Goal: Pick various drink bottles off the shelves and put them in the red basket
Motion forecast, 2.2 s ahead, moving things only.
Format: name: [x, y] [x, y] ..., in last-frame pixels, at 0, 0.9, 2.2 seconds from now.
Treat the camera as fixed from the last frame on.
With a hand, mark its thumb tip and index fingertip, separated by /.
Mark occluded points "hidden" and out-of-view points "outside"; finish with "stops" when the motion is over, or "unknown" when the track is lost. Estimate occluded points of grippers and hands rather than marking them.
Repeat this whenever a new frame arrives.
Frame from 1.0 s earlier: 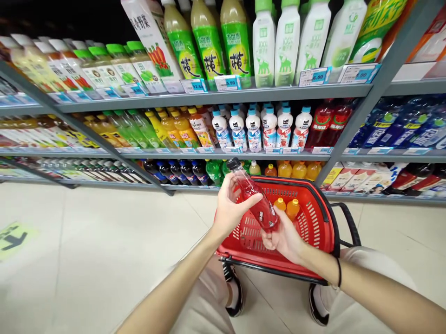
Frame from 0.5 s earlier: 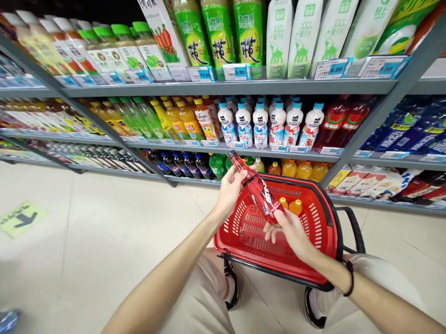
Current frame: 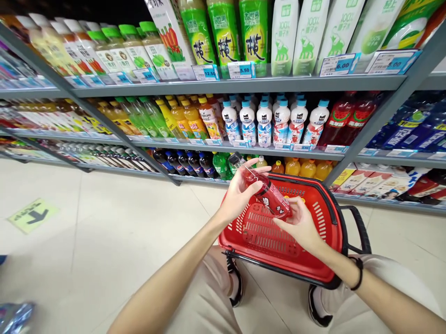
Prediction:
red drink bottle with black cap: [263, 189] [265, 195] [271, 185]
left hand: [263, 182]/[259, 161] [266, 189]/[265, 168] [257, 176]/[254, 161]
right hand: [273, 219]/[285, 205] [271, 228]/[288, 214] [297, 202]/[281, 212]

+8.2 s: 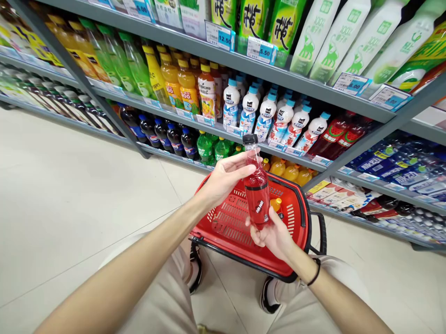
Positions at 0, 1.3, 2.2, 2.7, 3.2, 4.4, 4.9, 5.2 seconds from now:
red drink bottle with black cap: [256, 186] [265, 195] [252, 190] [253, 182] [251, 182] [247, 185] stops
left hand: [258, 168]/[259, 151] [259, 167]/[259, 163] [245, 153]/[250, 160] [239, 149]/[247, 152] [238, 150]/[245, 151] [242, 152]/[242, 157] stops
right hand: [269, 206]/[251, 218] [275, 207]/[256, 237] [269, 210]/[252, 226] [273, 204]/[257, 208] [268, 208]/[269, 203] [269, 205]/[260, 210] [267, 207]/[254, 215] [268, 204]/[256, 217]

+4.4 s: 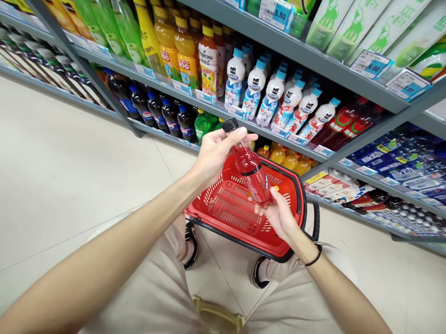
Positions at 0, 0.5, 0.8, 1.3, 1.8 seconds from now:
left hand: [249, 126]/[247, 135] [244, 123]/[244, 131] [246, 124]/[246, 132] [241, 123]/[239, 132] [239, 123]/[238, 131]
right hand: [271, 188]/[259, 193] [268, 190]/[254, 197] [269, 188]/[255, 200] [260, 196]/[255, 194] [271, 189]/[256, 210]

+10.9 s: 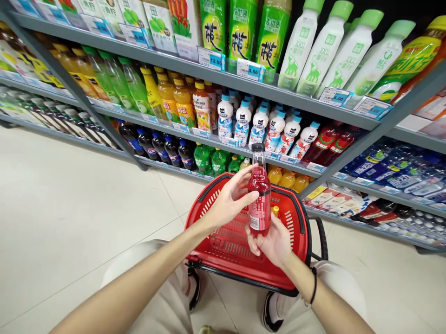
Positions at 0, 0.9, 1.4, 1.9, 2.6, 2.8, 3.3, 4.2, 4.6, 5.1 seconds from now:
red drink bottle with black cap: [259, 193] [265, 207] stops
left hand: [261, 195]/[259, 166] [274, 218]/[268, 179] [274, 220]/[269, 179] [274, 216]/[268, 179] stops
right hand: [269, 212]/[250, 221] [273, 213]/[248, 244] stops

